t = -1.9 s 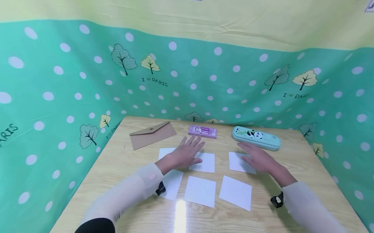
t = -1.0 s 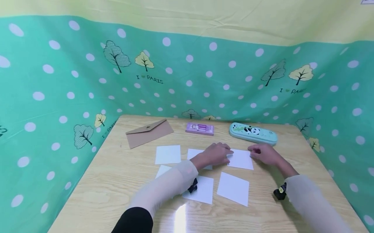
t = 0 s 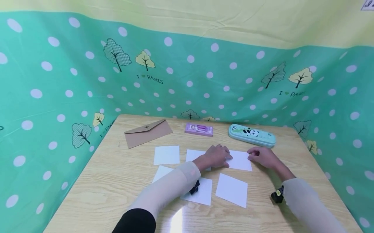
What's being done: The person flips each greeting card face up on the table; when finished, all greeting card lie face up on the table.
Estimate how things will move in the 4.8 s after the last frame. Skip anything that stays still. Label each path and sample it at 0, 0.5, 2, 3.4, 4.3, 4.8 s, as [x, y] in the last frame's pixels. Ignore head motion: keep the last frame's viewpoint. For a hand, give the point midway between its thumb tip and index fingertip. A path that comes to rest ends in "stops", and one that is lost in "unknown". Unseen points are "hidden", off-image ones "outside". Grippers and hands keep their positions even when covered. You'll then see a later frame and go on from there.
sunflower greeting card: [240, 161] [239, 161] [234, 156] [230, 158] stops
left hand: [230, 164] [229, 162] [221, 154] [218, 156] [218, 183] [220, 191]
right hand: [247, 156] [248, 156] [244, 160] [238, 163] [239, 178] [244, 186]

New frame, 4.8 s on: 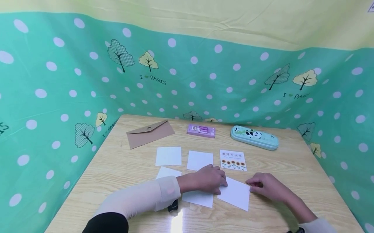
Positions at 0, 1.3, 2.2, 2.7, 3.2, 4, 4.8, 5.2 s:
sunflower greeting card: [234, 193] [235, 193] [237, 183] [238, 179] [239, 183] [237, 186] stops
left hand: [222, 193] [222, 193] [224, 175] [227, 178] [227, 183] [225, 188] [208, 169] [191, 161]
right hand: [246, 188] [246, 190] [251, 178] [253, 181] [250, 188] [247, 192] [235, 165] [219, 160]

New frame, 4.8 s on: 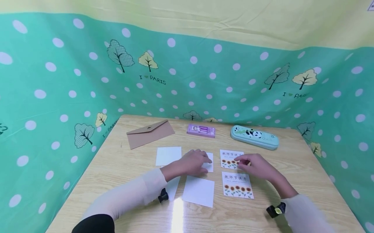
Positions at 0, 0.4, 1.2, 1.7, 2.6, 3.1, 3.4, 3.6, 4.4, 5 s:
plum blossom greeting card: [206, 161] [206, 161] [201, 161] [201, 162] [202, 156] [204, 152] [204, 150] [204, 151] [204, 157] [204, 158]
left hand: [208, 169] [191, 161] [189, 165] [189, 165] [187, 156] [189, 153] [190, 152] [191, 152] [193, 156] [193, 158]
right hand: [235, 165] [219, 160] [212, 160] [210, 156] [212, 150] [213, 148] [213, 150] [213, 152] [211, 164] [212, 165]

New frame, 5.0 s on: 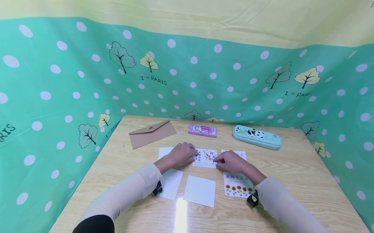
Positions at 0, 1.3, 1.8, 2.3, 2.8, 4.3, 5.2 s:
sunflower greeting card: [200, 191] [200, 191] [200, 191] [200, 191] [200, 191] [202, 182] [203, 180]
left hand: [195, 158] [189, 184] [188, 194] [187, 195] [187, 195] [188, 177] [190, 177]
right hand: [213, 165] [213, 181] [213, 185] [212, 187] [211, 185] [212, 176] [213, 187]

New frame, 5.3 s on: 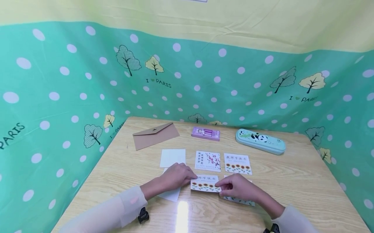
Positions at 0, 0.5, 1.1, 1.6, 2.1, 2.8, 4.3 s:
left hand: [193, 180] [194, 181] [196, 184] [190, 175] [173, 162] [160, 162] [160, 160]
right hand: [215, 192] [215, 195] [216, 197] [211, 181] [192, 161] [185, 156] [182, 152]

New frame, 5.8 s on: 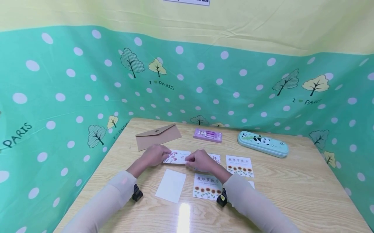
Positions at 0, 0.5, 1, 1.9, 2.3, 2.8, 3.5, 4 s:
left hand: [167, 155] [169, 156] [169, 156] [162, 170] [162, 183] stops
right hand: [183, 164] [183, 169] [182, 169] [186, 179] [188, 180] [186, 182] stops

